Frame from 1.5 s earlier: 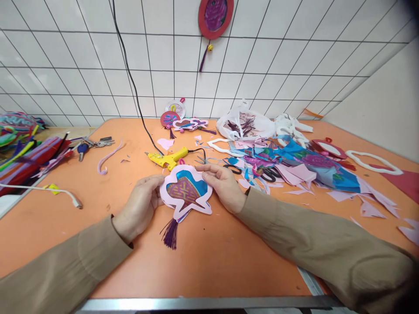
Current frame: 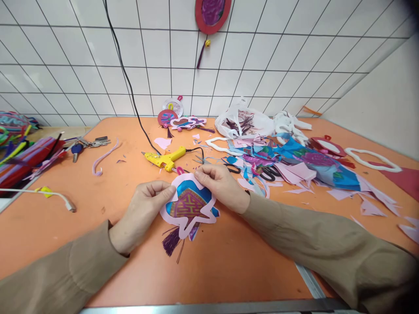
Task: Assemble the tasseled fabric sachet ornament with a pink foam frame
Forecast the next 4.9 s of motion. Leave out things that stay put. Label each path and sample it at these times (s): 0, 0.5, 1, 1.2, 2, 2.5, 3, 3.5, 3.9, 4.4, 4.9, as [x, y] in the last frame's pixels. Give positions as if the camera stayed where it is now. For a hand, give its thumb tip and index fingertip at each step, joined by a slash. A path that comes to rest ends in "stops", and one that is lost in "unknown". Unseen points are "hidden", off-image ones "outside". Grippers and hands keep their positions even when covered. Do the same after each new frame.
blue and purple fabric sachet with tassel: [189, 203] [190, 211] [191, 210] [190, 209] [190, 208] [188, 197] [188, 199] [188, 195] [192, 197] [182, 195] [181, 193]
pink scalloped foam frame: [188, 203] [188, 211] [190, 211] [189, 209] [188, 208] [187, 196] [186, 196] [187, 195] [190, 198] [180, 195] [179, 193]
left hand: [181, 187]/[180, 198] [184, 189]/[184, 197] [185, 189]/[183, 199] [184, 187]/[181, 197] [182, 187]/[178, 198] [178, 181]/[181, 195] [184, 188]/[182, 195] [172, 172]/[175, 188] [181, 183]/[183, 197] [180, 182]/[179, 189] [177, 183]/[173, 190]
right hand: [192, 172]/[205, 185] [188, 180]/[192, 189] [185, 179]/[198, 190] [186, 178]/[197, 188] [187, 179]/[200, 187] [190, 169]/[197, 178] [196, 166]/[191, 156] [191, 168]/[192, 176] [192, 171]/[190, 176] [182, 215]/[183, 203] [175, 228]/[188, 209]

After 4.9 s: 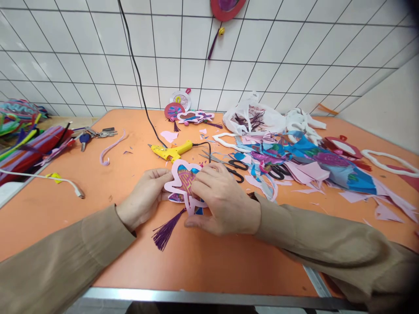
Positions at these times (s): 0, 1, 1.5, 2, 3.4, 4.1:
blue and purple fabric sachet with tassel: [188, 185] [197, 187] [188, 192] [191, 203] [190, 209] [192, 205]
pink scalloped foam frame: [186, 185] [194, 186] [196, 198] [202, 207] [229, 211] [191, 203]
left hand: [184, 175]/[180, 182] [188, 173]/[187, 185] [182, 169]/[174, 185] [195, 185]/[192, 195] [195, 186]/[187, 199] [195, 187]/[190, 196]
right hand: [181, 219]/[194, 202] [208, 164]/[201, 163] [211, 166]/[211, 170] [206, 174]/[205, 177] [222, 176]/[218, 176] [207, 176]/[194, 166]

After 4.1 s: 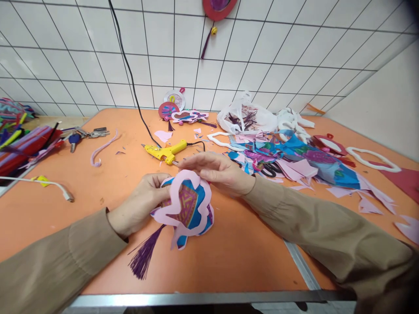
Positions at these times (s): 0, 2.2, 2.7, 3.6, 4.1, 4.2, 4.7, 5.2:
pink scalloped foam frame: [184, 203] hidden [204, 215] [202, 226] [209, 226] [209, 226] [214, 227] [221, 231]
right hand: [200, 175]/[187, 165] [226, 238]/[199, 205] [199, 174]/[191, 173] [205, 187]/[200, 189] [203, 186]/[205, 185] [203, 186]/[205, 185] [212, 185]/[207, 183] [208, 185]/[207, 187]

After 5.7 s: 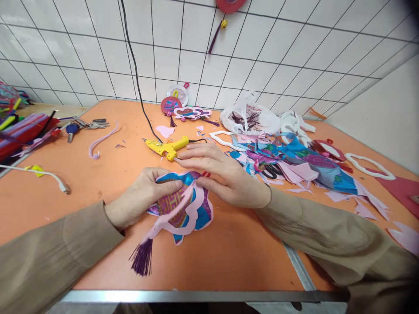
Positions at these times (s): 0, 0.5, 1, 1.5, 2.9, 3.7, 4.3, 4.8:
blue and purple fabric sachet with tassel: [180, 204] [170, 183] [167, 180] [172, 171] [177, 175] [178, 176] [179, 176] [183, 164]
pink scalloped foam frame: [175, 212] [169, 186] [160, 188] [168, 173] [170, 179] [170, 182] [176, 178] [181, 164]
left hand: [188, 183]/[182, 193] [173, 170]/[164, 176] [167, 167]/[161, 164] [170, 163]/[160, 163] [168, 168]/[160, 164] [169, 170]/[161, 166] [168, 163]/[165, 168] [175, 163]/[168, 149]
right hand: [196, 176]/[183, 171] [188, 172]/[193, 173] [186, 169]/[191, 175] [195, 158]/[205, 163] [193, 157]/[203, 163] [194, 158]/[202, 163] [195, 157]/[197, 163] [200, 152]/[204, 160]

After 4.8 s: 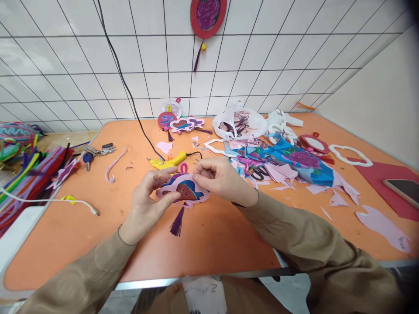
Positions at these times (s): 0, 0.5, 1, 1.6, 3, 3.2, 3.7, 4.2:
blue and purple fabric sachet with tassel: [183, 189] [182, 192] [183, 195] [184, 199] [184, 204] stops
pink scalloped foam frame: [182, 189] [182, 192] [183, 195] [184, 199] stops
left hand: [178, 191]/[172, 181] [180, 188]/[173, 194] [181, 186]/[174, 193] [181, 185]/[171, 193] [179, 185]/[169, 193] [179, 185]/[169, 193] [175, 184]/[167, 186] [182, 186]/[178, 183]
right hand: [195, 176]/[199, 183] [194, 178]/[197, 186] [194, 179]/[198, 187] [192, 180]/[198, 187] [182, 182]/[191, 190] [182, 182]/[191, 190] [186, 182]/[192, 188] [186, 182]/[192, 188]

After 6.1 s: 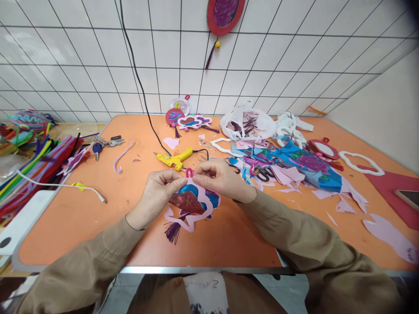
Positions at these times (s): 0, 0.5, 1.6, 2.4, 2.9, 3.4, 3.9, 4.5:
blue and purple fabric sachet with tassel: [190, 201] [195, 202] [195, 200] [192, 197] [193, 200] [190, 193] [188, 192] [188, 190]
pink scalloped foam frame: [189, 203] [195, 202] [192, 204] [191, 198] [192, 198] [189, 192] [187, 192] [185, 191]
left hand: [193, 179]/[185, 187] [194, 179]/[185, 193] [194, 179]/[186, 191] [187, 176]/[183, 188] [196, 180]/[190, 186] [187, 176]/[186, 185] [181, 175]/[174, 182] [181, 180]/[175, 191]
right hand: [190, 178]/[196, 185] [189, 183]/[203, 187] [190, 179]/[205, 185] [193, 178]/[206, 184] [189, 179]/[199, 181] [194, 173]/[201, 175] [195, 174]/[202, 176] [200, 165]/[200, 161]

